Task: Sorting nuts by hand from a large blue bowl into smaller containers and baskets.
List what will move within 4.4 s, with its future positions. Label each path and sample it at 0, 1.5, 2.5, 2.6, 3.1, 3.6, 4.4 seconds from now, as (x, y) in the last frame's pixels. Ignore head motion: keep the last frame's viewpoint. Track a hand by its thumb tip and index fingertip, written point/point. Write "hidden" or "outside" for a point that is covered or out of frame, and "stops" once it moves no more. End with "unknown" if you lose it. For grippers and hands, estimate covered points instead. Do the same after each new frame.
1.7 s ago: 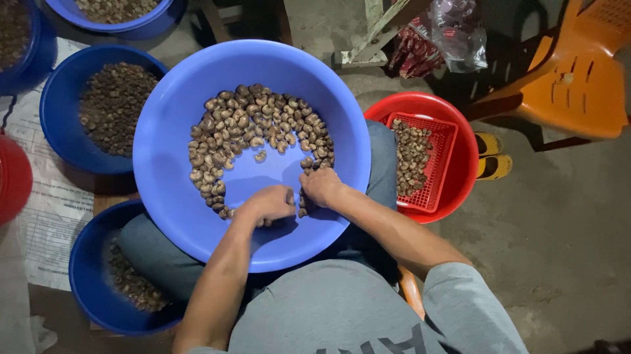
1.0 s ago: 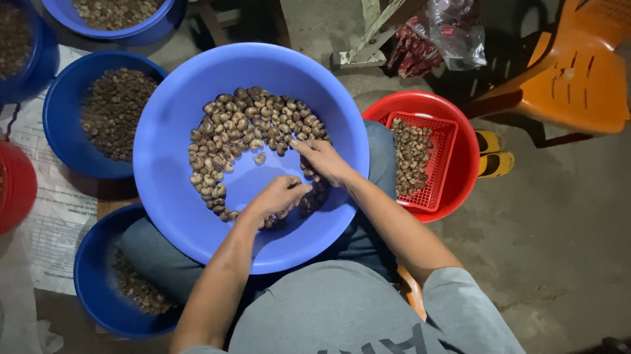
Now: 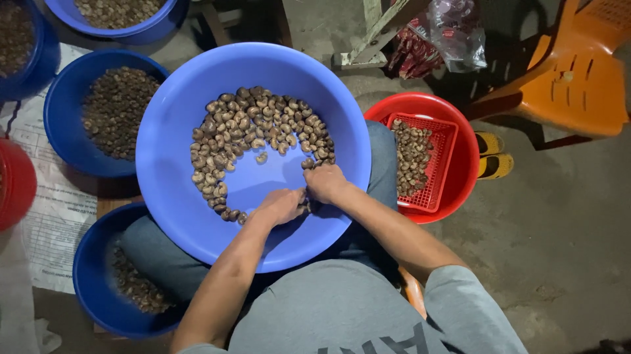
handful of cashew nuts: hidden (313, 186) (299, 202) (298, 203) (299, 206) (300, 192) (385, 155)
left hand: (300, 208)/(299, 197) (281, 174)/(275, 182) (291, 214)/(290, 202) (292, 215)/(290, 206) (287, 217)/(282, 214) (266, 181)/(263, 177) (257, 223)/(252, 214)
right hand: (313, 185)/(314, 180) (287, 157)/(295, 171) (308, 199)/(309, 195) (308, 201)/(308, 196) (310, 206)/(305, 197) (282, 181)/(281, 186) (399, 136)/(384, 137)

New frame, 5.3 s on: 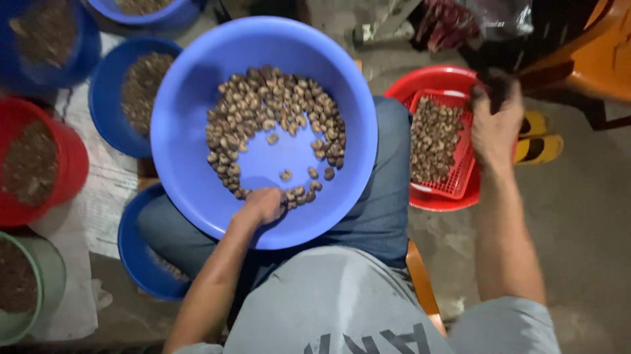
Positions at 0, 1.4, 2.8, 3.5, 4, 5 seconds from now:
handful of cashew nuts: hidden hidden (290, 196) (292, 190) (289, 188) (266, 154)
left hand: (282, 210)/(280, 206) (281, 208)/(287, 204) (279, 186)/(280, 171) (284, 199)/(277, 196) (274, 190)/(269, 185) (264, 149)/(261, 136)
right hand: (477, 90)/(488, 75) outside (301, 168)/(298, 162) (306, 188)/(304, 179) (302, 191)/(300, 186) (266, 128)/(266, 145)

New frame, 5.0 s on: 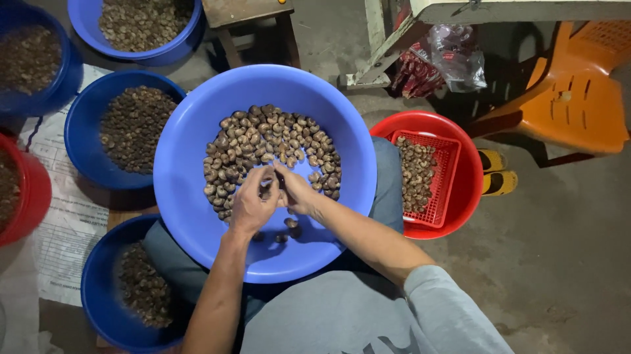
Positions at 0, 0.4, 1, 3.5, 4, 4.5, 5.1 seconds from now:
handful of cashew nuts: (274, 187) (328, 174) (411, 202) hidden hidden hidden hidden
left hand: (275, 182)/(273, 170) (243, 191)/(234, 180) (239, 205)/(235, 192) (248, 202)/(251, 201) (247, 199)/(247, 195) (236, 203)/(233, 194) (231, 198)/(224, 190)
right hand: (272, 163)/(269, 178) (317, 145)/(320, 149) (414, 191)/(413, 195) unknown

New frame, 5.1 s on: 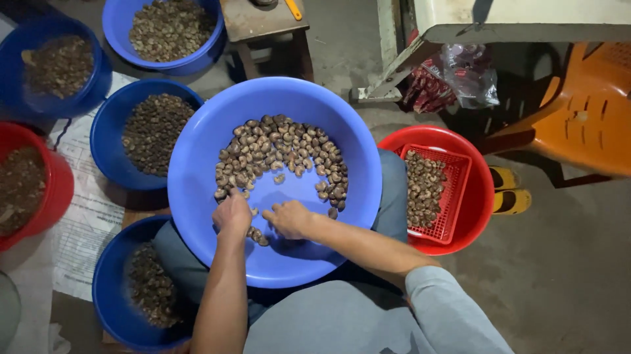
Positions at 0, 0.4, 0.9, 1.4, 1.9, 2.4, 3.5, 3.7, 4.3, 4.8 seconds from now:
left hand: (240, 207)/(234, 198) (256, 209)/(249, 197) (243, 211)/(243, 202) (248, 211)/(245, 212) (257, 177)/(266, 186) (265, 193)/(265, 198) (286, 243)/(282, 237) (289, 246)/(282, 238) (295, 249)/(286, 244) (248, 180)/(255, 175)
right hand: (280, 227)/(266, 214) (284, 224)/(277, 217) (296, 229)/(287, 217) (285, 207)/(292, 199) (303, 205)/(301, 200) (299, 211)/(299, 204) (283, 178)/(291, 187) (284, 198)/(294, 195) (291, 203)/(296, 194) (287, 169)/(291, 183)

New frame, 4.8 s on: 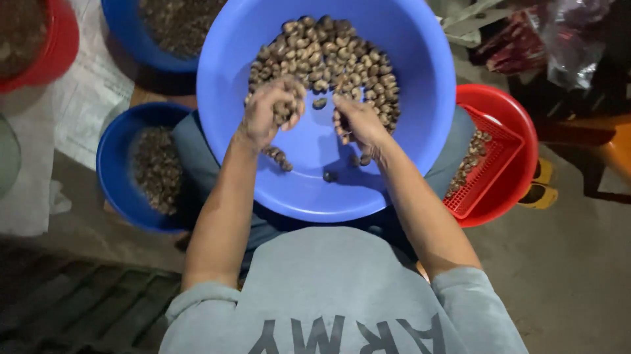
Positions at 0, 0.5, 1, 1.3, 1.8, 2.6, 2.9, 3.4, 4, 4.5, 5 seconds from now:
handful of cashew nuts: (344, 125) (322, 108) (341, 136) hidden hidden hidden hidden (316, 139) (310, 121) (332, 111) (486, 143)
left hand: (292, 96)/(301, 93) (285, 92)/(279, 88) (283, 117)/(277, 108) (284, 117)/(277, 112) (288, 123)/(280, 118) (294, 128)/(285, 119) (295, 125)/(284, 116) (296, 90)/(296, 91) (310, 109)/(313, 100) (265, 140)/(262, 133) (272, 154)/(273, 149)
right hand: (335, 96)/(334, 115) (320, 109)/(328, 90) (323, 117)/(327, 125) (326, 170)/(326, 159) (319, 177)/(315, 160) (310, 172)/(318, 174) (317, 180)/(321, 177) (307, 118)/(301, 139) (314, 92)/(296, 105) (335, 83)/(322, 92) (511, 125)/(496, 126)

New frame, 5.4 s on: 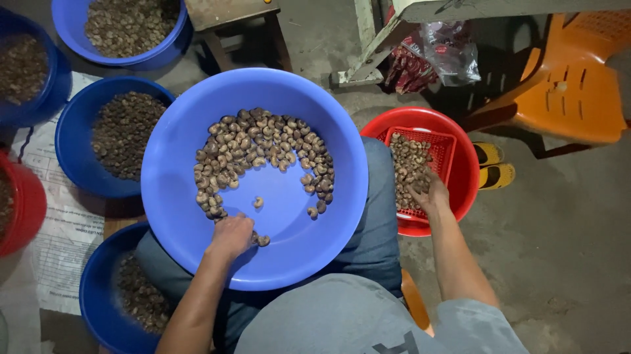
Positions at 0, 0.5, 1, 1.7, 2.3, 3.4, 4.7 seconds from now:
left hand: (245, 236)/(248, 232) (253, 235)/(252, 231) (251, 232)/(254, 225) (255, 243)/(260, 235) (256, 240)/(253, 239) (244, 214)/(247, 211) (251, 234)/(246, 228)
right hand: (428, 167)/(432, 175) (367, 135)/(375, 116) (291, 231)/(273, 219) (274, 248)/(273, 237) (270, 250)/(268, 236) (267, 239)/(262, 234) (296, 195)/(299, 192)

